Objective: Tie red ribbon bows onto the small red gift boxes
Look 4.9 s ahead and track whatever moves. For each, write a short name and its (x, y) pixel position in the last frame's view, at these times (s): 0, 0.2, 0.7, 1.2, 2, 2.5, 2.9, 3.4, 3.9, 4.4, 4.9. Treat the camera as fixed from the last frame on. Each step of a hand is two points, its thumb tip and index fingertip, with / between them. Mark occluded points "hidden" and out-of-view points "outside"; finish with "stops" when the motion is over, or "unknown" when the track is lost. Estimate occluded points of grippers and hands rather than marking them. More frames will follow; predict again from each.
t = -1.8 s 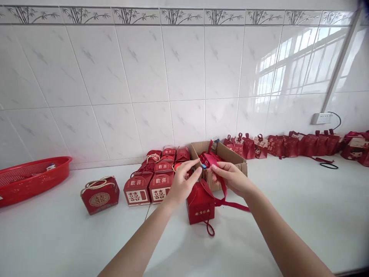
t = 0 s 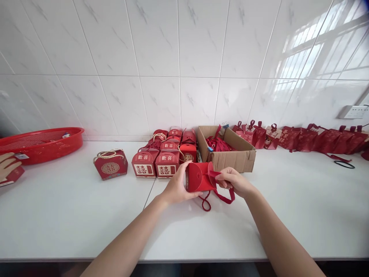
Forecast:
red gift box with red cord loop: (201, 177) (201, 177) (200, 178) (201, 178) (200, 181) (202, 182) (193, 179) (196, 192) (200, 199) (208, 204) (206, 206)
red satin ribbon: (223, 192) (222, 192) (221, 192) (221, 193) (223, 203) (223, 201) (213, 171) (218, 183) (215, 195) stops
left hand: (202, 193)/(192, 162) (202, 194)/(193, 162) (202, 195)/(192, 161) (202, 195)/(193, 162) (203, 199)/(194, 164) (204, 198)/(195, 165) (197, 185)/(186, 159) (196, 181)/(197, 166) (195, 177)/(200, 166) (204, 184)/(206, 170) (197, 181)/(203, 183)
right hand: (215, 177)/(228, 187) (215, 168)/(225, 181) (213, 170)/(213, 172) (211, 171)/(211, 175) (209, 177)/(208, 165) (214, 173)/(210, 174) (277, 165)/(269, 165) (245, 154)/(243, 153) (206, 174)/(208, 174) (206, 177)/(208, 178) (205, 180)/(208, 181)

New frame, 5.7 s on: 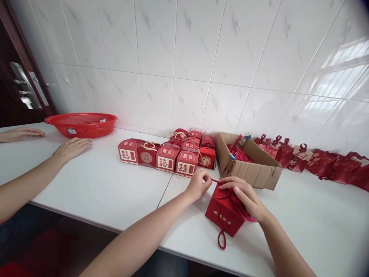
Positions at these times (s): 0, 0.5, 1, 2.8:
red gift box with red cord loop: (226, 211) (230, 206) (230, 205) (226, 198)
red satin ribbon: (231, 196) (223, 184) (221, 186) (221, 186)
red gift box with cream double-happiness panel: (129, 152) (129, 152) (129, 152) (142, 162)
left hand: (210, 179)/(210, 183) (203, 178)/(197, 182) (115, 146)/(110, 145) (139, 157)/(127, 160)
right hand: (234, 187)/(221, 190) (242, 178)/(225, 187) (241, 177)/(227, 187) (233, 176)/(223, 180)

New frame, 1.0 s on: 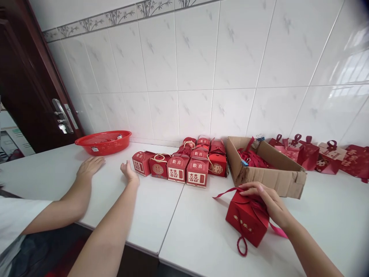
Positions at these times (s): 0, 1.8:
red gift box with red cord loop: (248, 218) (242, 210)
red gift box with cream double-happiness panel: (142, 163) (155, 174)
left hand: (131, 159)/(127, 158) (152, 168)/(142, 172)
right hand: (257, 186)/(242, 196) (248, 185)/(237, 189)

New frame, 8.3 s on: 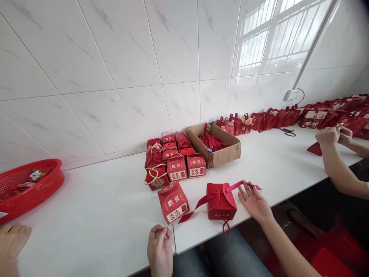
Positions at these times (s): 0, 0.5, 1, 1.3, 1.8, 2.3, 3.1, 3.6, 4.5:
red satin ribbon: (220, 192) (221, 188) (218, 190) (219, 193) (231, 180) (219, 163) (211, 163) stops
left hand: (166, 227)/(162, 229) (184, 224)/(182, 218) (193, 223)/(188, 214) (188, 216)/(190, 219) (191, 161)/(190, 168) (195, 148)/(192, 151) (198, 145)/(197, 139) (200, 148)/(201, 141) (200, 148)/(202, 141)
right hand: (252, 186)/(250, 183) (252, 184)/(250, 183) (251, 185)/(248, 184) (251, 180)/(246, 182) (240, 147)/(246, 156) (221, 143)/(226, 148) (219, 146)/(217, 141) (220, 145)/(219, 141) (222, 145)/(220, 141)

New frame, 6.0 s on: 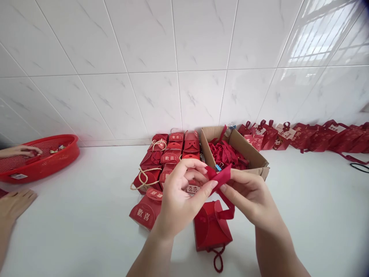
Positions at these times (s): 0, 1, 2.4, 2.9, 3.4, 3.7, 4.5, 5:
red satin ribbon: (220, 182) (213, 200) (219, 186) (215, 208) (213, 216) (213, 221) (217, 237) (218, 251)
left hand: (215, 183)/(207, 170) (209, 177)/(202, 193) (199, 181)/(206, 179) (172, 198)/(176, 197) (154, 211)/(156, 208) (140, 220)/(141, 220) (125, 231)/(128, 228) (143, 271)/(141, 270)
right hand: (221, 185)/(210, 185) (223, 189)/(209, 199) (225, 180)/(215, 177) (256, 200)/(247, 203) (267, 211)/(258, 210) (276, 215)/(271, 218) (313, 230)/(310, 233) (304, 232)/(303, 209)

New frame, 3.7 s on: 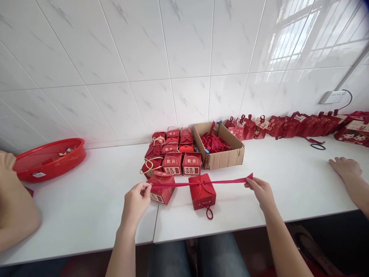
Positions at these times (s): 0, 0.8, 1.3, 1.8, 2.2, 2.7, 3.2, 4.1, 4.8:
red gift box with red cord loop: (202, 192) (202, 192) (202, 192) (209, 203) (207, 205) (208, 206) (207, 209) stops
red satin ribbon: (202, 183) (204, 189) (204, 196) (209, 197) (213, 201) (216, 195) (210, 195) (210, 196) (208, 198)
left hand: (152, 188)/(152, 189) (143, 193)/(143, 194) (159, 209)/(157, 209) (204, 206)/(205, 196) (203, 208)/(205, 197) (205, 207)/(206, 196) (206, 192)/(206, 194) (191, 201)/(191, 196) (203, 176)/(209, 172)
right hand: (245, 178)/(244, 183) (265, 181)/(265, 185) (258, 181)/(261, 171) (214, 202)/(219, 195) (219, 201)/(225, 209) (220, 193)/(216, 194) (211, 197)/(209, 191) (209, 193)/(209, 194) (204, 197)/(206, 204)

